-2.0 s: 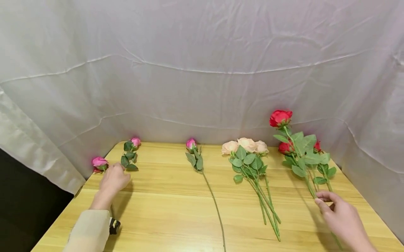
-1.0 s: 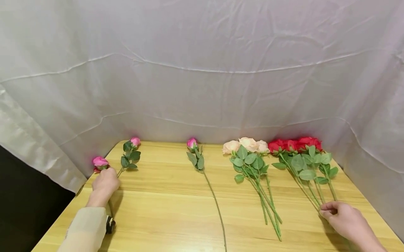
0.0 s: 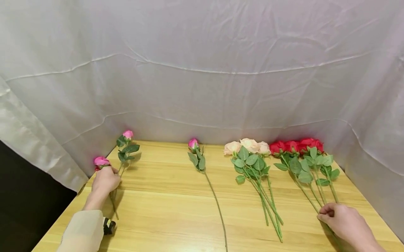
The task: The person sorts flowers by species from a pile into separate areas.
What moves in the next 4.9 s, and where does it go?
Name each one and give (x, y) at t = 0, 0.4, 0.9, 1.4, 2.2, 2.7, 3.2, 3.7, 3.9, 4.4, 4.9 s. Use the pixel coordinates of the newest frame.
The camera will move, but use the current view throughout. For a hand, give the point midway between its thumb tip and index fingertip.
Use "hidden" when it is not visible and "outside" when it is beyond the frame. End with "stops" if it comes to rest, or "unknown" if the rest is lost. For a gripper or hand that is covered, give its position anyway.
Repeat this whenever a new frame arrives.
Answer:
pink rose with leafy stem: (125, 157) (125, 154) (130, 149) (146, 143) (170, 138) (184, 140) (193, 143) (194, 144) (196, 146) (200, 144) (211, 155)
left hand: (119, 174) (123, 170) (137, 167) (153, 163) (179, 157) (193, 160) (198, 164) (200, 165) (201, 166) (193, 159) (147, 153)
right hand: (318, 216) (316, 193) (294, 172) (268, 166) (236, 167) (212, 174) (204, 181) (206, 182) (206, 182) (211, 183) (225, 191)

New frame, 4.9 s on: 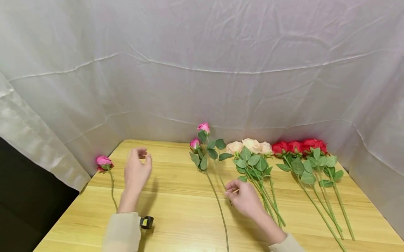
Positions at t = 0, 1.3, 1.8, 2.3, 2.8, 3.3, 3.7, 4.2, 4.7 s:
pink rose with leafy stem: (213, 155) (215, 174) (215, 174) (217, 171) stops
pink rose with bare stem: (112, 181) (112, 181) (111, 177) (110, 176) (117, 163) (136, 147) (151, 144) (163, 144) (169, 144)
right hand: (226, 192) (223, 204) (223, 204) (228, 198) (241, 177) (233, 162) (220, 160) (198, 165) (184, 175)

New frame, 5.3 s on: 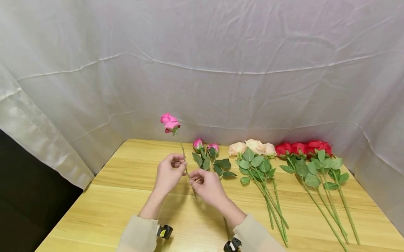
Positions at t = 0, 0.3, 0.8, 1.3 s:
pink rose with bare stem: (182, 148) (188, 145) (204, 149) hidden
left hand: (187, 161) (192, 160) (207, 161) unknown
right hand: (191, 180) (196, 178) (208, 181) unknown

